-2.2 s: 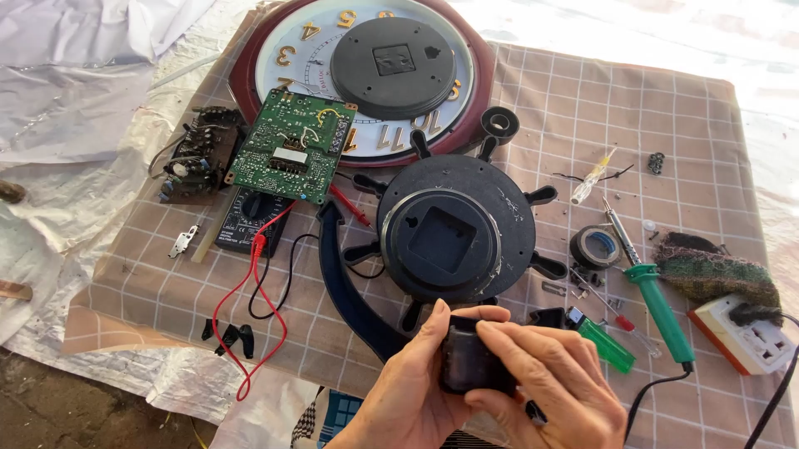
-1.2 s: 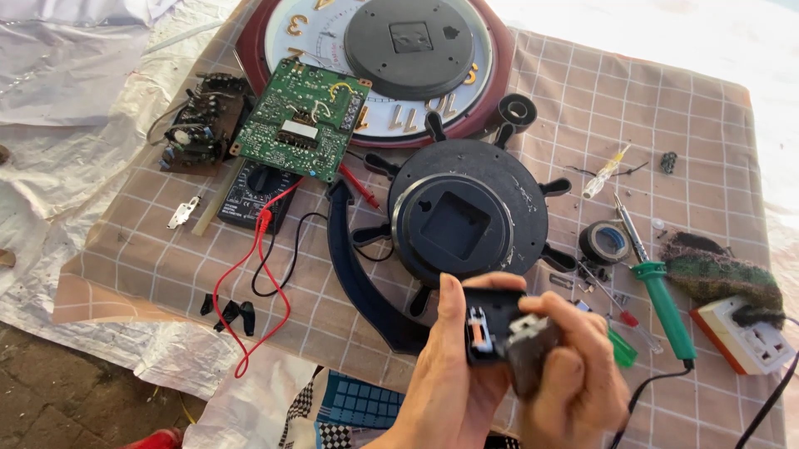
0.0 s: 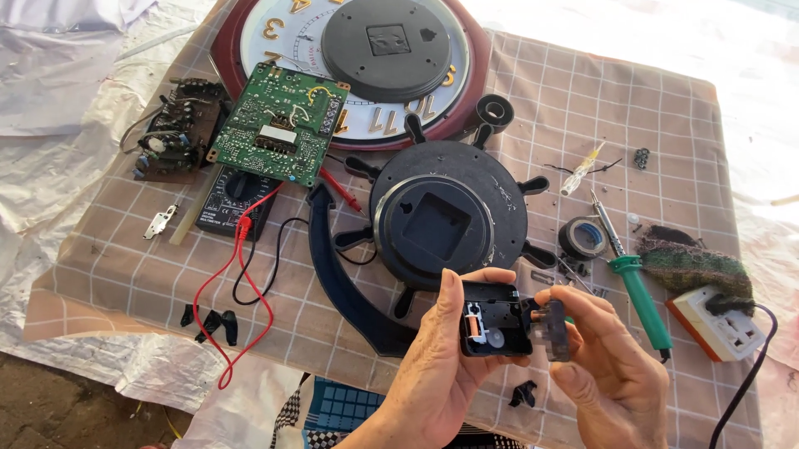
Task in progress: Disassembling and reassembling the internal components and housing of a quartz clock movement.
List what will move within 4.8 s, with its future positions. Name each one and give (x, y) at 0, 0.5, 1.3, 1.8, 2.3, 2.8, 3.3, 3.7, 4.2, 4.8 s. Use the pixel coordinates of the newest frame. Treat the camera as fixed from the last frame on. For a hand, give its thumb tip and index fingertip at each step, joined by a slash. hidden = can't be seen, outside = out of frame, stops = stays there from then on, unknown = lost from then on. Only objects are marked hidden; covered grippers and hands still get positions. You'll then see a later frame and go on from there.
black clock movement housing: (493, 319) (494, 325) (485, 333) (489, 339) (492, 338) (487, 348) (515, 371) (528, 383) (548, 372) (545, 373)
translucent clock movement cover: (553, 331) (532, 338) (513, 341) (517, 346) (522, 344) (510, 353) (534, 376) (543, 386) (566, 373) (563, 375)
left hand: (449, 272)/(514, 280) (456, 277)/(513, 285) (465, 286)/(518, 299) (477, 289)/(516, 308) (467, 294)/(531, 299) (471, 299)/(519, 313) (502, 317)/(545, 318) (516, 324)/(551, 330) (529, 336)/(561, 303) (534, 340)/(559, 317)
right hand: (558, 358)/(558, 291) (526, 368)/(535, 299) (503, 374)/(504, 309) (508, 375)/(504, 314) (513, 374)/(517, 314) (502, 379)/(504, 333) (536, 365)/(531, 336) (549, 381)/(542, 344) (522, 370)/(563, 339) (528, 372)/(554, 332)

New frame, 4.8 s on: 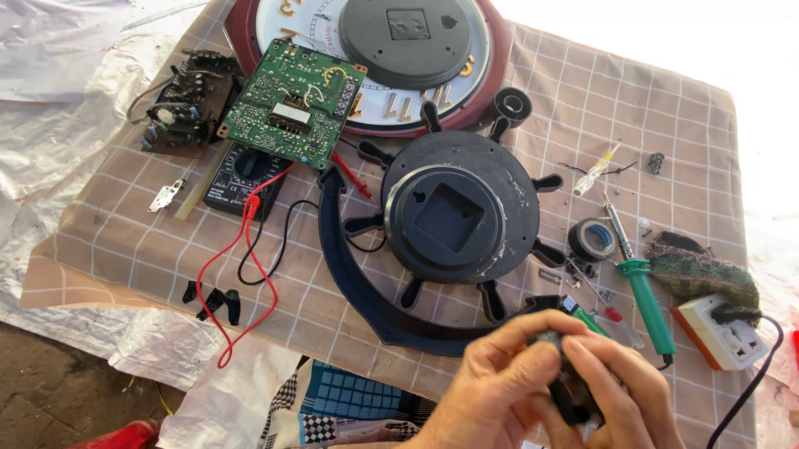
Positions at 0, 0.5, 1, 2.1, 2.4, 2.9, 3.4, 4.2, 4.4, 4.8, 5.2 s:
black clock movement housing: (562, 384) (534, 353) (531, 346) (522, 367) (518, 366) (517, 358) (513, 352) (517, 346) (515, 340) (522, 349) (523, 349)
translucent clock movement cover: (579, 387) (557, 356) (554, 351) (558, 375) (558, 375) (538, 360) (534, 353) (547, 342) (546, 341) (562, 371) (563, 370)
left hand: (553, 350)/(578, 326) (529, 338)/(543, 304) (520, 336)/(544, 283) (506, 369)/(545, 308) (502, 364)/(544, 314) (506, 358)/(537, 308) (504, 359)/(533, 305) (538, 383)/(536, 318) (538, 385)/(527, 323) (534, 394)/(557, 319) (535, 392)/(556, 324)
right hand: (542, 380)/(572, 342) (564, 394)/(553, 330) (550, 393)/(551, 323) (542, 407)/(545, 329) (541, 412)/(548, 330) (507, 397)/(529, 322) (515, 379)/(531, 325) (544, 376)/(558, 336) (555, 392)/(559, 337) (558, 398)/(545, 343) (567, 398)/(551, 342)

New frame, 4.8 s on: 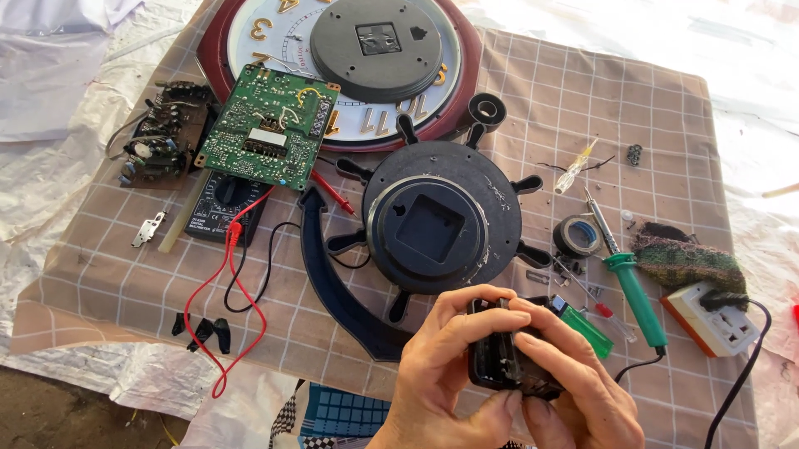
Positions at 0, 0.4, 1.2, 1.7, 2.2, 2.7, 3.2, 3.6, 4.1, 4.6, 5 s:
black clock movement housing: (492, 349) (493, 349) (485, 343) (496, 331) (511, 269) (532, 191) (528, 218) (523, 228) (520, 235) (516, 232) (515, 231)
translucent clock movement cover: (534, 368) (535, 367) (523, 344) (529, 336) (542, 277) (555, 198) (572, 228) (567, 235) (549, 237) (536, 232) (536, 233)
left hand: (507, 393)/(522, 317) (507, 391)/(521, 322) (513, 381)/(511, 326) (521, 365)/(517, 312) (534, 303)/(538, 234) (530, 187)/(551, 156) (504, 190)/(550, 187) (499, 197)/(539, 199) stops
right hand: (531, 395)/(517, 341) (540, 394)/(523, 340) (538, 380)/(517, 343) (542, 368)/(529, 332) (556, 298)/(544, 266) (564, 223)/(558, 173) (583, 243)/(570, 200) (567, 260)/(570, 212) (562, 255)/(546, 219) (554, 243)/(533, 217) (552, 244)/(532, 219)

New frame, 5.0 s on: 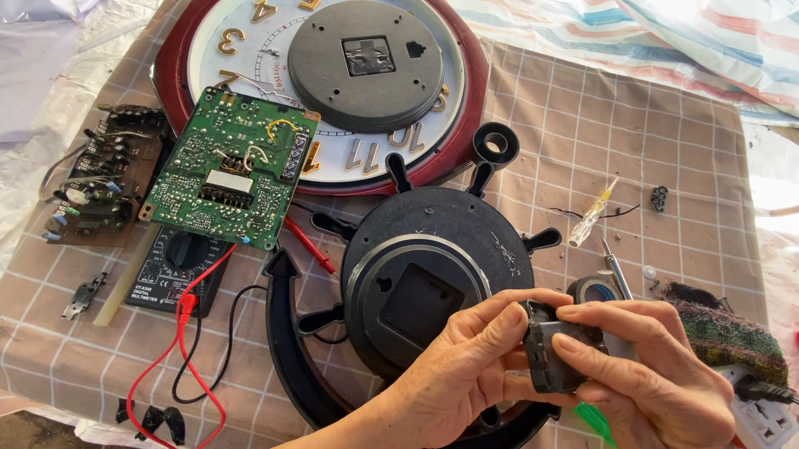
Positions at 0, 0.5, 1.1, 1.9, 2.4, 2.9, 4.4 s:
black clock movement housing: (537, 347) (535, 340) (540, 339) (496, 320) (522, 331) (553, 345) (542, 343)
translucent clock movement cover: (566, 357) (549, 352) (553, 353) (493, 325) (521, 338) (558, 358) (552, 355)
left hand: (518, 308)/(565, 303) (530, 337)/(563, 299) (536, 332)/(560, 301) (464, 280)/(530, 277) (493, 300)/(545, 291) (555, 354)/(560, 292) (532, 341)/(550, 298)
right hand: (588, 380)/(560, 334) (577, 375)/(539, 335) (559, 382)/(537, 331) (724, 363)/(618, 322) (701, 410)/(613, 317) (573, 381)/(587, 322) (594, 368)/(563, 322)

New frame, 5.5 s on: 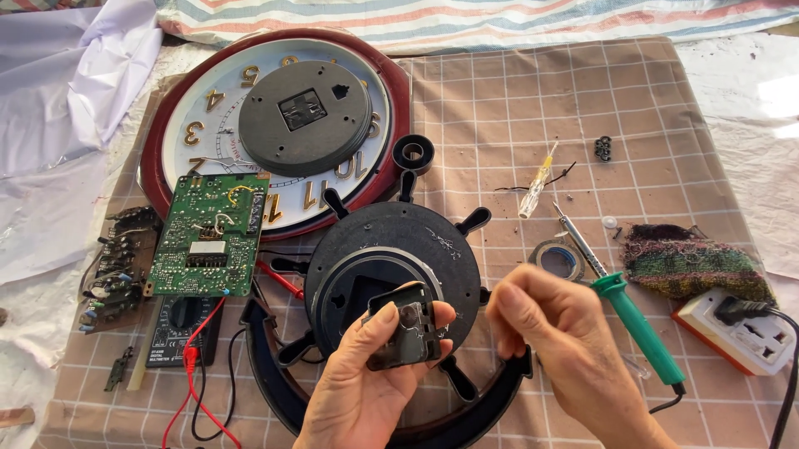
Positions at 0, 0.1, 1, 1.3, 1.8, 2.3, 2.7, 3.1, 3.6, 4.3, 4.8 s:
black clock movement housing: (402, 327) (402, 326) (422, 358) (426, 359) (425, 351) (425, 364) (422, 379) (424, 393) (442, 405) (445, 387) (450, 385)
translucent clock movement cover: (406, 333) (406, 333) (434, 373) (437, 374) (433, 371) (431, 381) (431, 396) (431, 410) (445, 422) (467, 392) (466, 396)
left hand: (394, 309)/(419, 308) (395, 309)/(418, 307) (436, 358)/(453, 330) (438, 358)/(461, 333) (417, 365)/(427, 311) (414, 376)/(430, 304) (420, 400)/(414, 340) (429, 404)/(430, 370) (469, 418)/(451, 379) (448, 357)/(442, 340) (456, 385)/(441, 359)
right hand: (499, 288)/(491, 319) (487, 299)/(474, 330) (442, 377)/(478, 398) (446, 379)/(489, 399) (450, 374)/(483, 384) (435, 396)/(485, 392) (434, 419)/(453, 377) (453, 418)/(450, 387) (463, 417)/(464, 397) (502, 365)/(465, 358) (512, 373)/(485, 336)

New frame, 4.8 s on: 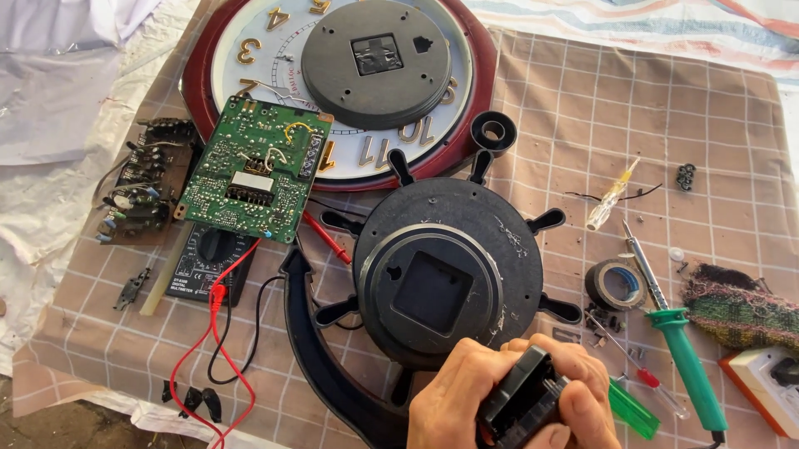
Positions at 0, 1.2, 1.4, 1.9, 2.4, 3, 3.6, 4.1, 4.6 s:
black clock movement housing: (518, 397) (525, 348) (518, 353) (516, 343) (511, 359) (523, 345) (523, 335) (497, 346) outside
translucent clock movement cover: (537, 413) (532, 356) (533, 355) (521, 355) (513, 373) (536, 344) (536, 335) (497, 354) outside
left hand: (570, 411)/(535, 373) (496, 318)/(505, 362) (472, 313)/(518, 373) (504, 333)/(514, 347) (503, 331)/(485, 370) (472, 321)/(501, 368) (473, 311)/(508, 355) (468, 325)/(464, 363) outside
right hand: (577, 396)/(542, 347) (536, 308)/(534, 353) (531, 306)/(525, 334) (551, 315)/(541, 378) (533, 339)/(524, 388) (532, 301)/(532, 367) (534, 296)/(520, 348) (616, 275)/(572, 363) outside

